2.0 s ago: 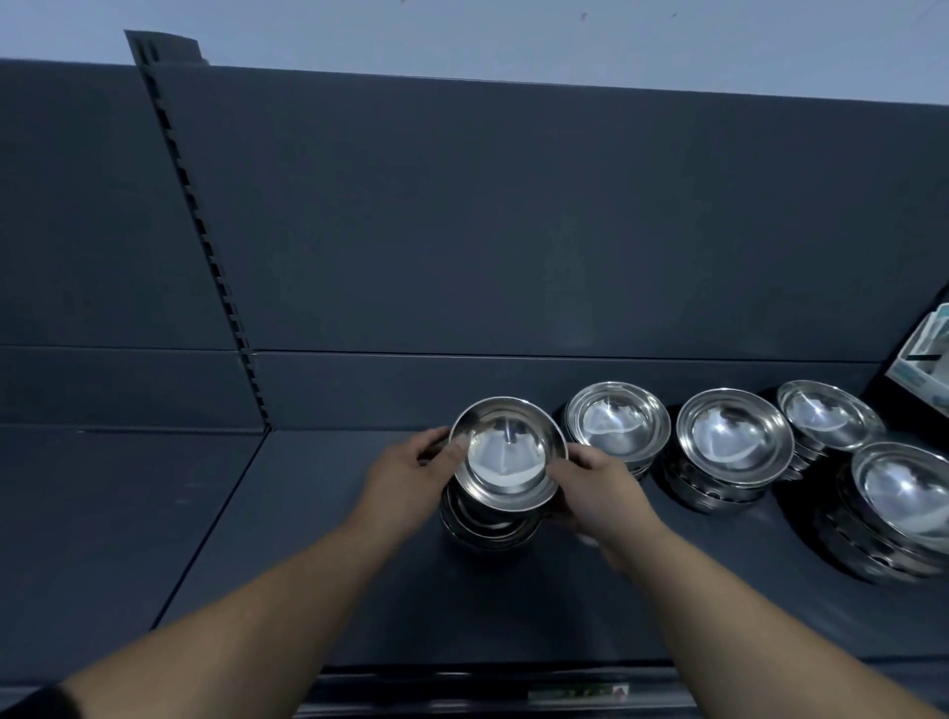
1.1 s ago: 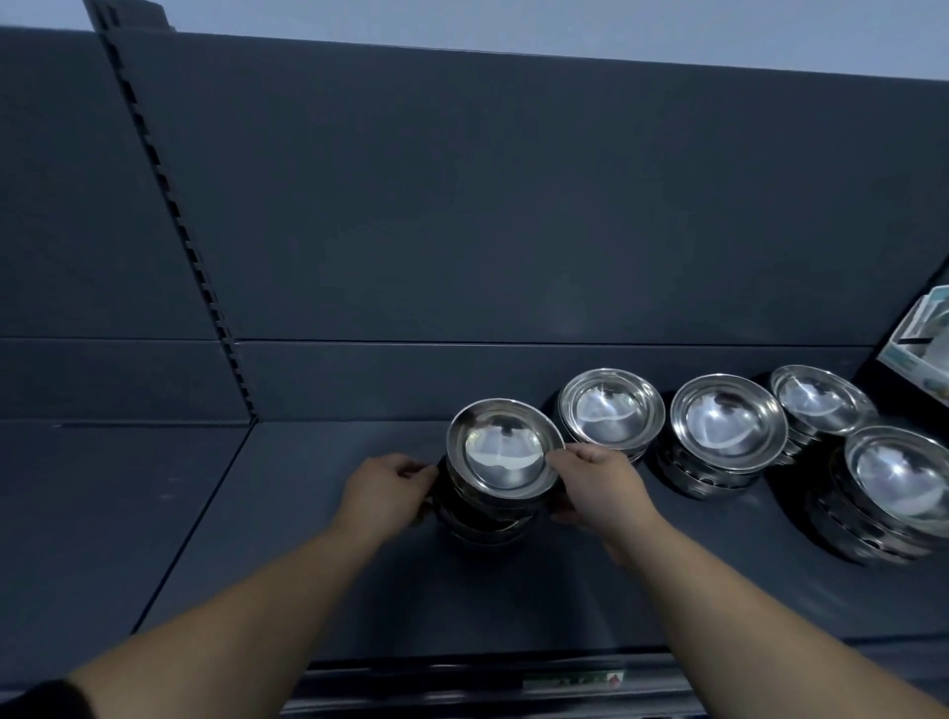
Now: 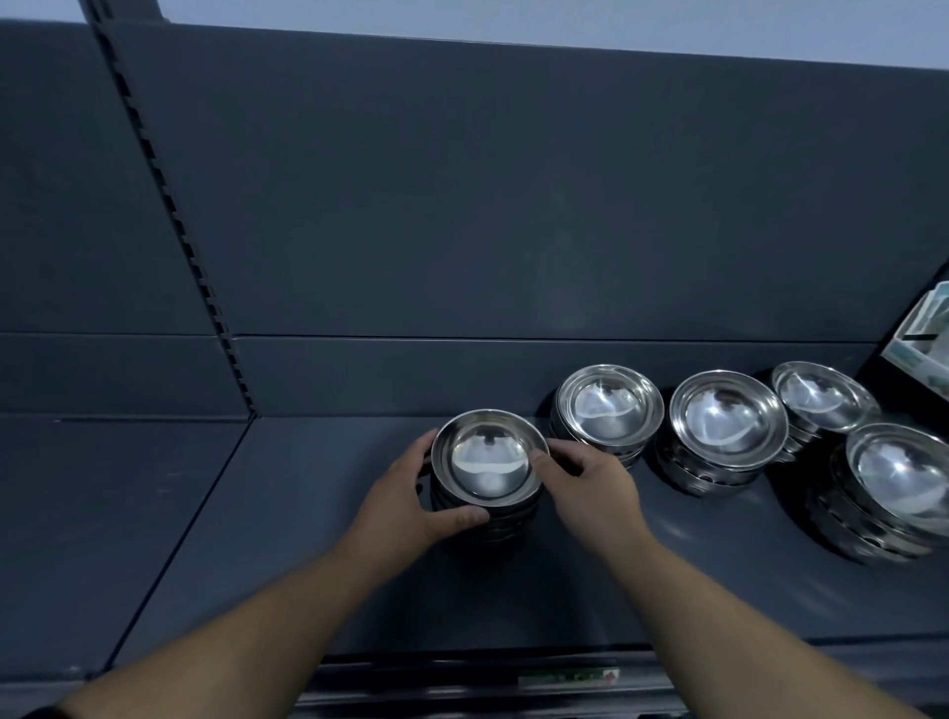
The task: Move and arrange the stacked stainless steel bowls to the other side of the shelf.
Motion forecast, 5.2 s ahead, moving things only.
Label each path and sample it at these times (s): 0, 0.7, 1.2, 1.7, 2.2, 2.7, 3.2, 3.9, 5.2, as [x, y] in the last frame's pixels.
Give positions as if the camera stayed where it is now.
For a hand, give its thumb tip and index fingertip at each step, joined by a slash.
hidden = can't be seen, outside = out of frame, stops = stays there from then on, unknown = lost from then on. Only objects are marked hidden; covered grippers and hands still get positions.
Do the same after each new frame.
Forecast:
stack of stainless steel bowls: [489, 471] [488, 471] [436, 487] [300, 518] [230, 518] [225, 525] [220, 528] [211, 531] [211, 531]
left hand: [489, 519]/[451, 429] [482, 532]/[449, 448] [436, 584]/[394, 493] [278, 607]/[254, 522] [189, 610]/[185, 516] [183, 617]/[178, 505] [176, 622]/[176, 508] [411, 711]/[377, 583] [589, 486]/[553, 406]
right hand: [535, 449]/[532, 445] [539, 456]/[527, 461] [479, 483]/[471, 477] [333, 528]/[349, 506] [257, 599]/[284, 527] [238, 604]/[279, 523] [232, 602]/[275, 528] outside/[556, 612] [615, 488]/[640, 434]

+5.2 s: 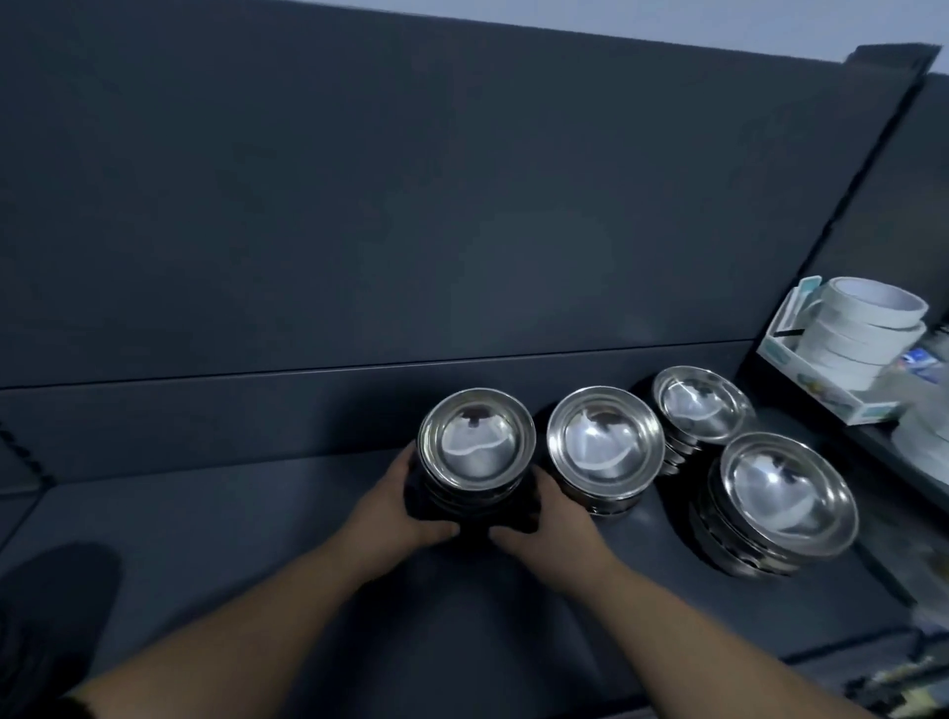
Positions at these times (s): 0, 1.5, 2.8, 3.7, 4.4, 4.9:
stack of stainless steel bowls: [476, 454] [220, 622] [205, 616] [194, 635] [202, 627] [212, 615]
left hand: [460, 536]/[424, 439] outside/[181, 624] outside/[137, 551] outside/[127, 542] outside/[123, 548] outside/[152, 590]
right hand: [490, 533]/[522, 462] outside/[296, 604] [261, 684]/[296, 554] [249, 699]/[290, 548] [267, 685]/[319, 537] outside/[306, 581]

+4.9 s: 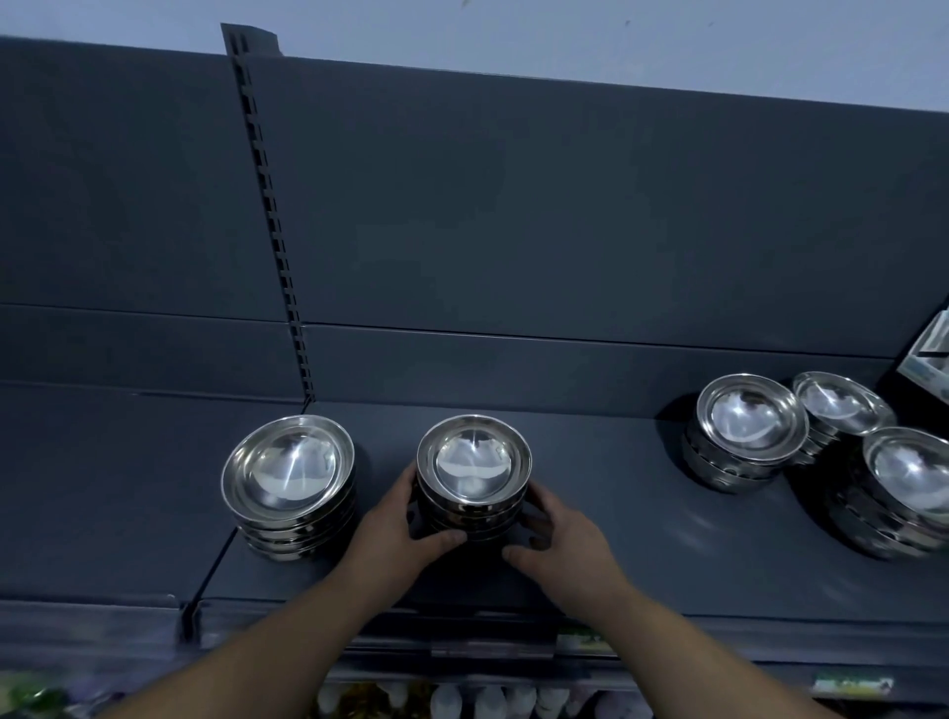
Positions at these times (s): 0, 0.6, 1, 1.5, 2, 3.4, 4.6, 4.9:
stack of stainless steel bowls: [473, 474] [472, 474] [473, 473] [460, 472] [459, 470] [462, 472] [451, 473] [451, 473]
left hand: [464, 536]/[430, 454] [470, 514]/[417, 430] [469, 527]/[418, 436] [454, 546]/[422, 447] [451, 536]/[422, 452] [458, 517]/[422, 433] outside outside/[872, 651]
right hand: [504, 556]/[519, 475] [493, 521]/[521, 443] [500, 540]/[529, 455] [487, 564]/[507, 472] [484, 578]/[501, 481] [479, 533]/[505, 452] outside outside

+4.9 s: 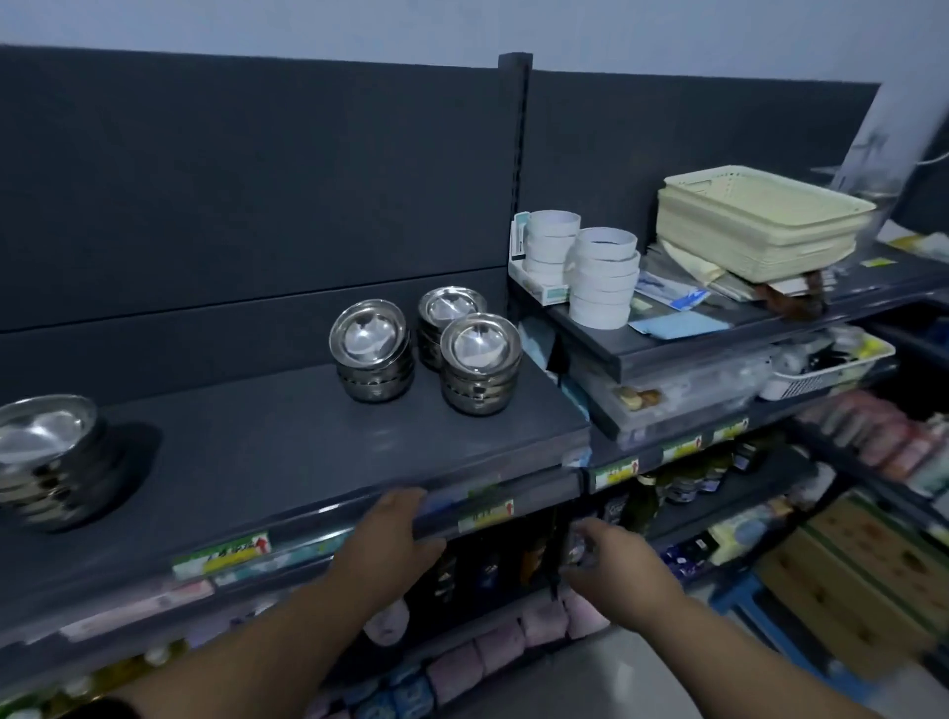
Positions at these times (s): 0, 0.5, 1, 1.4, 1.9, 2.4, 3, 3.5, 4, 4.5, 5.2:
stack of stainless steel bowls: [371, 350] [371, 350] [370, 349] [329, 380] [239, 413] [231, 415] [222, 412] [229, 413] [230, 414] [221, 409] [232, 413]
left hand: [447, 532]/[424, 480] [368, 399]/[324, 373] [366, 399]/[347, 358] [343, 433]/[300, 390] [253, 470]/[214, 422] [233, 474]/[193, 410] [225, 459]/[179, 386] [221, 452]/[182, 384] [223, 466]/[189, 398] [211, 442]/[181, 379] [224, 467]/[188, 413]
right hand: [560, 569]/[566, 527] [407, 425]/[422, 388] [385, 399]/[409, 345] [360, 429]/[365, 376] [291, 471]/[291, 420] [264, 460]/[274, 393] [247, 452]/[271, 381] [269, 456]/[284, 392] [270, 463]/[284, 395] [250, 442]/[276, 383] [253, 465]/[290, 408]

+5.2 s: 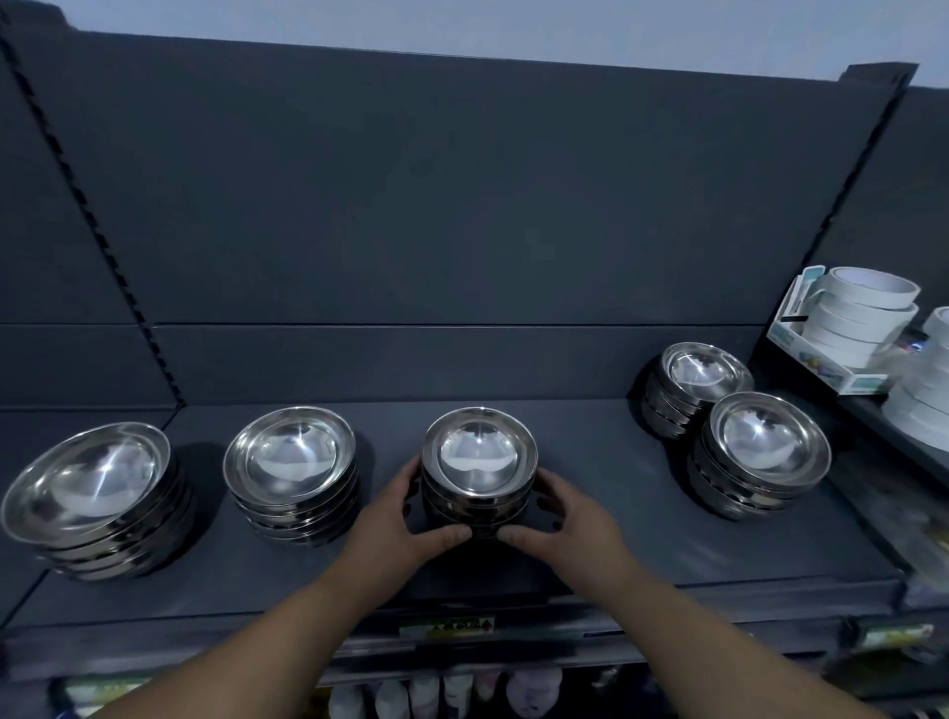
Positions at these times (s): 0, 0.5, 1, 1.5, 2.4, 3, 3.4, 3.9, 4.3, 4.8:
stack of stainless steel bowls: [479, 467] [477, 466] [476, 466] [476, 466] [473, 467] [457, 463] stops
left hand: [470, 533]/[427, 451] [470, 529]/[427, 446] [468, 528]/[432, 445] [470, 510]/[424, 425] [455, 544]/[423, 463] [450, 569]/[418, 503] [581, 678]/[542, 593] outside/[776, 661] [758, 535]/[709, 479] [737, 522]/[691, 453]
right hand: [496, 536]/[526, 466] [492, 526]/[523, 453] [490, 528]/[520, 451] [490, 509]/[519, 440] [492, 538]/[516, 469] [518, 557]/[542, 499] outside/[714, 644] outside [879, 604]/[877, 547] [773, 523]/[772, 456]

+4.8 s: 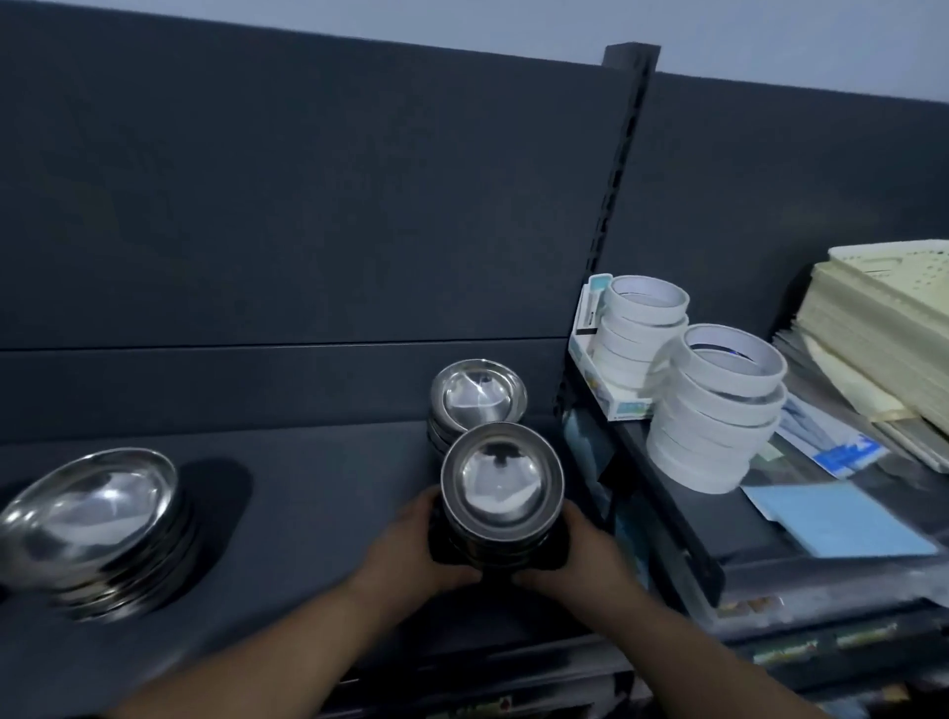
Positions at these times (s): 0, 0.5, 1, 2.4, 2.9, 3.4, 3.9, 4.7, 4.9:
stack of stainless steel bowls: [501, 495] [497, 496] [358, 522] [271, 541] [272, 538] [275, 538] [269, 541] [261, 544] [273, 539]
left hand: [478, 577]/[454, 493] [489, 585]/[455, 494] [350, 629]/[320, 519] [289, 621]/[236, 516] [279, 617]/[223, 489] [269, 630]/[240, 516] [267, 621]/[222, 491] [256, 620]/[219, 489] [274, 630]/[202, 511]
right hand: [514, 578]/[532, 495] [510, 587]/[519, 492] [371, 623]/[398, 518] [306, 607]/[344, 488] [300, 608]/[341, 500] [311, 618]/[343, 511] [303, 610]/[333, 491] [300, 589]/[329, 487] [316, 621]/[346, 494]

